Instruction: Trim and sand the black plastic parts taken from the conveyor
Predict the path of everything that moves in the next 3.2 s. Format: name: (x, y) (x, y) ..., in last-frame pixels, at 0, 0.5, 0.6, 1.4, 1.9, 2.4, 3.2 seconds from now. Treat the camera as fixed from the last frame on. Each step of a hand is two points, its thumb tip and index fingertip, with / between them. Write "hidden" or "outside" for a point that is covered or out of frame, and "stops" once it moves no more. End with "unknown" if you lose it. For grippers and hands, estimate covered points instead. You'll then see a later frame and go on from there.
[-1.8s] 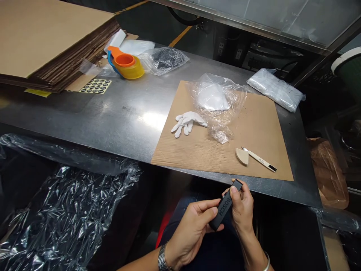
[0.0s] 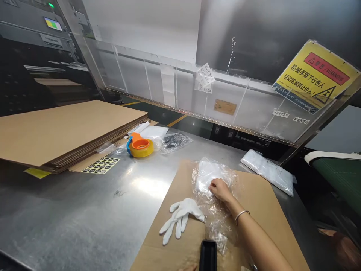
black plastic shell: (208, 257) (208, 257) (208, 257) (208, 257) (208, 257) (210, 259) outside
small clear plastic bag: hidden (214, 189) (214, 192) (220, 235) (214, 246) (192, 260) outside
right hand: (208, 185)/(209, 181) (219, 179)/(217, 179) (222, 181)/(219, 184) (232, 236)/(233, 240) (214, 267)/outside outside/(212, 268) outside

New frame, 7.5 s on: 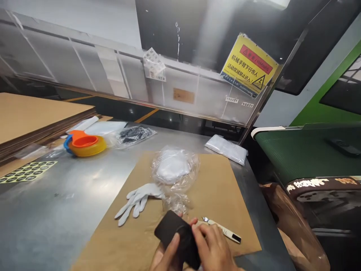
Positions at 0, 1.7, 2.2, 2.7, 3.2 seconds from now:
black plastic shell: (179, 239) outside outside outside outside

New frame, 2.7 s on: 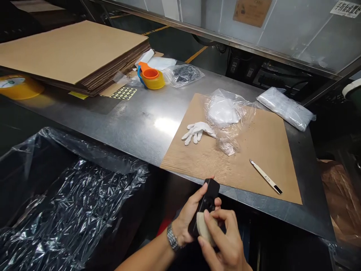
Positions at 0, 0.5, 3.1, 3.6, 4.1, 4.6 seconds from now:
black plastic shell: (204, 208) (203, 187) (194, 191) (193, 189) (188, 187) (181, 190)
beige wedge sanding pad: (204, 228) (221, 208) (241, 169) stops
cream utility knife: (266, 176) (266, 176) (205, 242) (204, 241) (206, 237) (203, 235)
left hand: (206, 181)/(215, 178) (204, 172)/(211, 176) (182, 173)/(200, 172) (181, 174)/(199, 171) (173, 176)/(196, 179) (160, 186)/(167, 166)
right hand: (209, 238)/(207, 213) (226, 212)/(222, 202) (198, 228)/(196, 253) (197, 225)/(197, 252) (201, 222)/(195, 242) (210, 228)/(204, 219)

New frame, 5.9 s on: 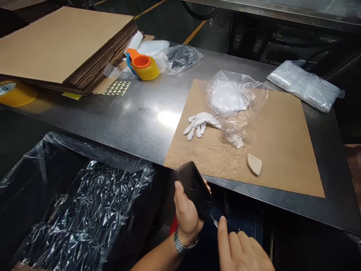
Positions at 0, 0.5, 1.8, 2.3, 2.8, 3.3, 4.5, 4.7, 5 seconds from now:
black plastic shell: (193, 190) (200, 190) (203, 193) (206, 193) (208, 194) (207, 190) (224, 201) (227, 210) (226, 214)
cream utility knife: (219, 229) (229, 225) (245, 235) (233, 227) (232, 226) (238, 234) (276, 166) stops
left hand: (178, 179)/(200, 177) (187, 173)/(209, 183) (192, 173)/(212, 186) (194, 173)/(215, 187) (199, 174)/(217, 185) (196, 168)/(217, 178) (223, 182)/(232, 195) (225, 185)/(239, 204) (223, 187)/(244, 221)
right hand: (230, 230)/(222, 220) (231, 228)/(227, 213) (231, 228)/(228, 214) (235, 229)/(231, 225) (234, 225)/(237, 237) (228, 217)/(228, 238) (216, 226)/(215, 219) (224, 210)/(220, 207) (237, 179)/(233, 180)

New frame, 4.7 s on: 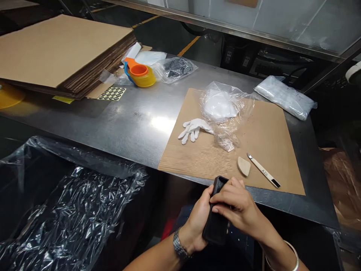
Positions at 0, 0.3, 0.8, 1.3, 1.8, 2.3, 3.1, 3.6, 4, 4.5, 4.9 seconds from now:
black plastic shell: (218, 211) (218, 215) (216, 206) (213, 200) (212, 189) (220, 170) (221, 166) (221, 166) (221, 166) (221, 166) (222, 163)
small clear plastic bag: hidden hidden hidden hidden hidden hidden (225, 120) (235, 133) (229, 137) (226, 146) (205, 150)
left hand: (216, 185)/(229, 201) (215, 186)/(232, 216) (212, 186)/(221, 191) (209, 175)/(223, 190) (208, 165)/(226, 181) (222, 158)/(218, 150) (217, 132)/(219, 127) (234, 118)/(230, 128) (228, 128)/(227, 134) (216, 149)/(215, 151) (201, 152)/(208, 148)
right hand: (214, 206)/(210, 204) (226, 178)/(223, 180) (224, 196)/(225, 207) (219, 211)/(217, 183) (236, 183)/(228, 172) (237, 120)/(233, 120) (233, 106)/(231, 110) (251, 123)/(240, 134) (237, 140)/(242, 147) (233, 150)/(239, 157) (227, 166)/(228, 169)

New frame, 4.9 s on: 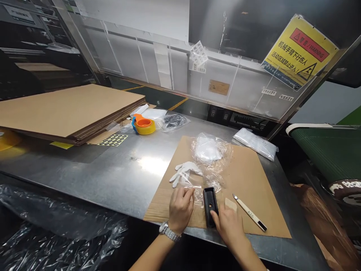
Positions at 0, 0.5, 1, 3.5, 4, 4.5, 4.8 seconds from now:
black plastic shell: (211, 207) (208, 235) (202, 218) hidden hidden hidden hidden
black plastic shell: hidden hidden hidden hidden (206, 217) (195, 261) (200, 259)
small clear plastic bag: (195, 192) (197, 197) (205, 215) hidden hidden hidden hidden
beige wedge sanding pad: (231, 205) (231, 205) (231, 205) (231, 205) (222, 222) (203, 259) (211, 248)
left hand: (191, 194)/(197, 190) (195, 206)/(198, 207) (209, 233)/(213, 232) unknown
right hand: (215, 208)/(216, 211) (217, 238)/(214, 248) (217, 233)/(214, 221) unknown

